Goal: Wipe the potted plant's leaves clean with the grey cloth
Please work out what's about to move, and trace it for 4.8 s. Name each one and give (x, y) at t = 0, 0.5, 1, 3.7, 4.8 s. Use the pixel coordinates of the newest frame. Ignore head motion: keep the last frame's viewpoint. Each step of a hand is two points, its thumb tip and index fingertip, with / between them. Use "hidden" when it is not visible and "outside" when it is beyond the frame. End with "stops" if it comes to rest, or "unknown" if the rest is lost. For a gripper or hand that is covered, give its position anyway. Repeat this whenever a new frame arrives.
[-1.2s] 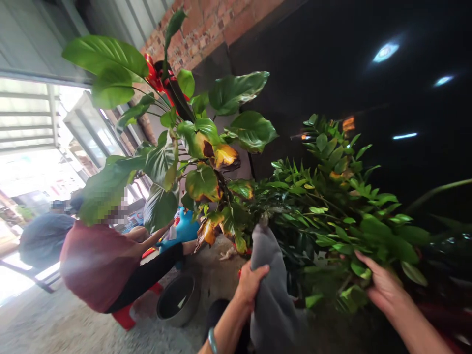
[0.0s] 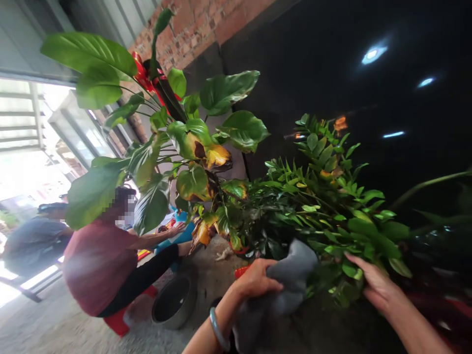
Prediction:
grey cloth: (282, 285) (283, 272) (281, 269) (250, 242) (272, 249)
left hand: (279, 287)/(289, 278) (281, 275)/(288, 267) (276, 279)/(283, 264) (254, 235)/(250, 229) (274, 241)/(274, 233)

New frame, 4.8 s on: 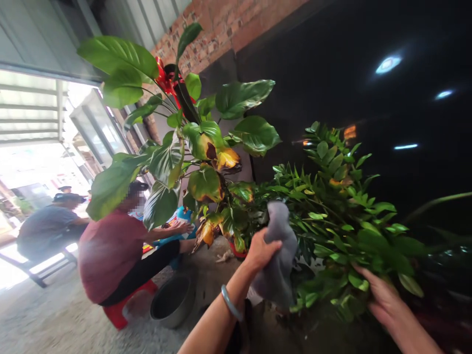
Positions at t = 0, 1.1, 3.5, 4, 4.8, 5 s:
grey cloth: (277, 254) (284, 269) (273, 304) (277, 302) (299, 261) (293, 294)
left hand: (280, 245)/(280, 237) (286, 257)/(287, 249) (257, 284)/(263, 286) (264, 300)/(272, 297) (253, 272)/(258, 267) (251, 264)/(252, 266)
right hand: (344, 264)/(352, 263) (345, 265)/(350, 264) (290, 328)/(298, 300) (273, 319)/(280, 304) (290, 243)/(297, 247) (286, 264)/(288, 270)

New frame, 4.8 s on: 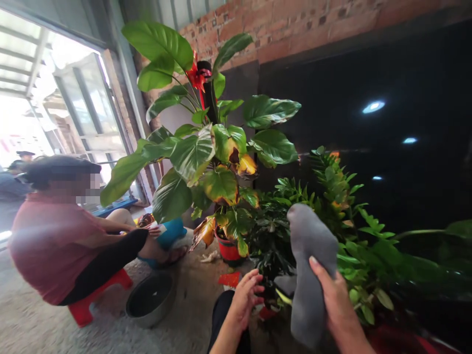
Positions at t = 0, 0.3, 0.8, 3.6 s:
grey cloth: (310, 270) (298, 299) (294, 292) (268, 268)
left hand: (260, 276)/(260, 271) (252, 268)/(251, 269) (251, 258)/(253, 255) (254, 256)/(266, 263)
right hand: (306, 254)/(305, 257) (295, 272)/(291, 277) (292, 265)/(290, 273) (266, 266)/(265, 263)

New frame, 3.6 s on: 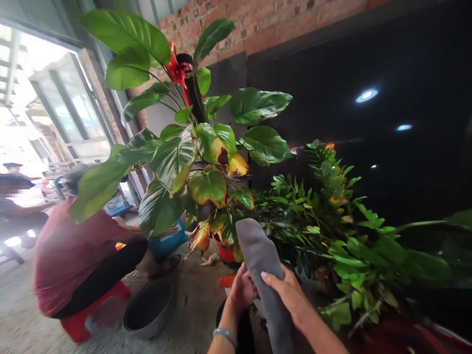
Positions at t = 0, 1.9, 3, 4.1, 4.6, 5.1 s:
grey cloth: (265, 277) (286, 298) (290, 287) (254, 267) (259, 270) (270, 271)
right hand: (263, 277)/(262, 271) (285, 276)/(282, 277) (287, 263)/(287, 264) (252, 270)/(251, 262) (255, 270)/(254, 262) (269, 270)/(266, 266)

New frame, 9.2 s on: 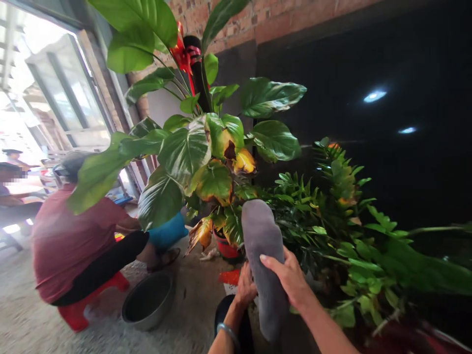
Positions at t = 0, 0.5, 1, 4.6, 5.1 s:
grey cloth: (265, 264) (279, 273) (295, 269) (298, 276) (295, 264)
right hand: (261, 259)/(261, 253) (276, 269)/(274, 264) (292, 264)/(288, 261) (298, 270)/(296, 270) (293, 264)/(293, 263)

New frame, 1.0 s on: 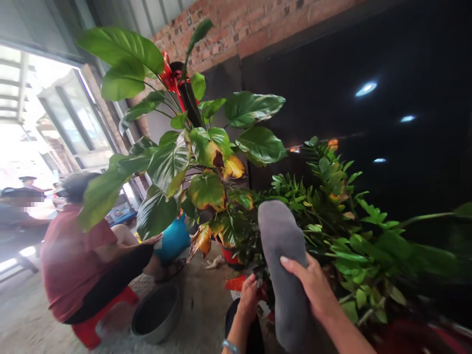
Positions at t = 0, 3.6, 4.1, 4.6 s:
grey cloth: (285, 267) (292, 274) (288, 263) (292, 258)
right hand: (281, 262)/(280, 260) (291, 269)/(292, 269) (286, 262)/(288, 263) (289, 259)/(291, 259)

